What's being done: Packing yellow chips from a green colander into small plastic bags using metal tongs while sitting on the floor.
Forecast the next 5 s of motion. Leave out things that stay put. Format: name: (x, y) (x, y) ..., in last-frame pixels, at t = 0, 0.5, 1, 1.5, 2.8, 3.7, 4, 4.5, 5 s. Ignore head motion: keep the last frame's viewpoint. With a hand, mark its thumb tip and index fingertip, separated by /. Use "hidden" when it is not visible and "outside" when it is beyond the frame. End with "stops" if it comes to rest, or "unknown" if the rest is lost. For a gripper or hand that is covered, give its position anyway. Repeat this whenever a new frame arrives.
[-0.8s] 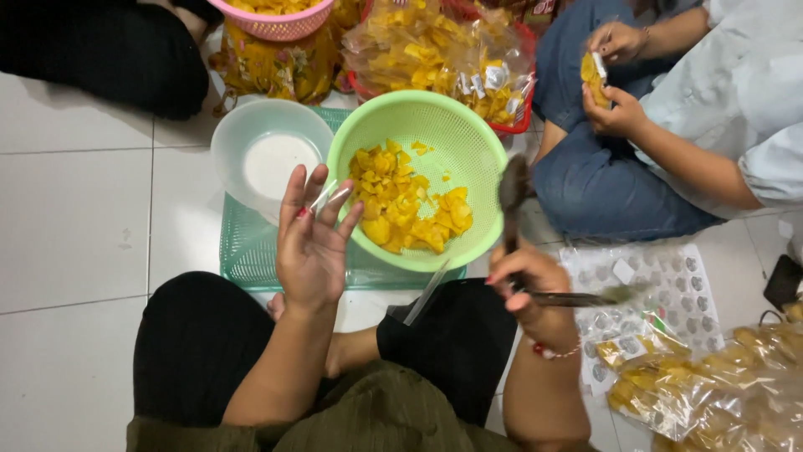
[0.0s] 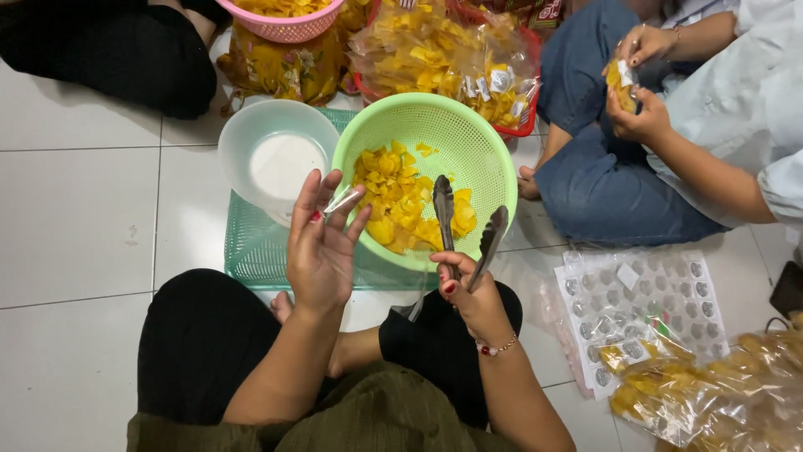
metal tongs: (462, 251) (457, 256) (457, 249) (460, 251) (451, 242) (434, 259) (460, 235) (427, 242) (453, 237)
small clear plastic bag: (339, 203) (346, 203) (361, 208) (368, 221) (385, 228) (379, 233) (373, 238) (386, 242) (364, 243)
left hand: (322, 218)/(314, 171) (324, 216)/(320, 170) (336, 221)/(331, 176) (346, 224)/(345, 180) (367, 229)/(367, 186) (355, 227)/(352, 191) (344, 227)/(341, 191) (397, 254)/(364, 212) (372, 246)/(319, 199)
right hand: (443, 280)/(432, 259) (435, 286)/(425, 285) (434, 276)/(430, 279) (435, 284)/(430, 264) (422, 281)/(431, 265) (416, 272)/(413, 252) (429, 264)/(421, 262) (408, 282)/(410, 275) (429, 272)/(424, 274)

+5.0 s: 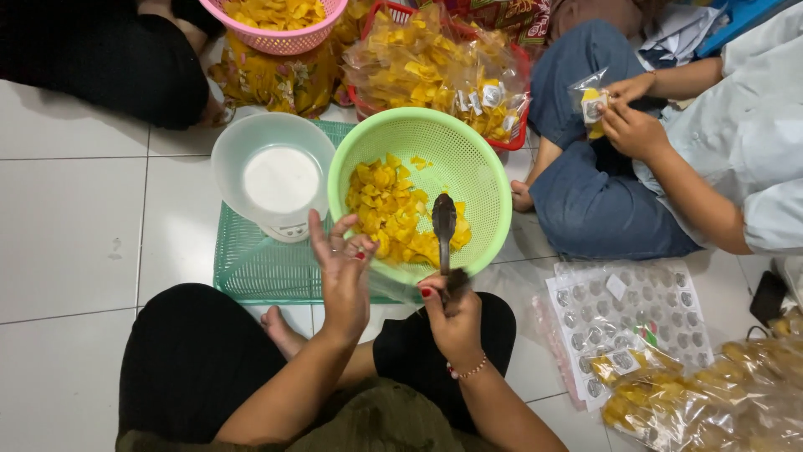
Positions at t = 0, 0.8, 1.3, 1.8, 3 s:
metal tongs: (447, 251) (446, 281) (446, 292) (451, 294) (444, 203)
small clear plastic bag: (358, 256) (392, 275) (386, 275) (385, 280) (285, 233)
left hand: (366, 259)/(312, 211) (400, 285)/(355, 216) (390, 279)/(371, 217) (385, 282)/(374, 220) (284, 238)/(284, 206)
right hand: (424, 286)/(418, 288) (470, 292)/(421, 286) (437, 321)/(405, 289) (435, 330)/(398, 305) (446, 229)/(455, 230)

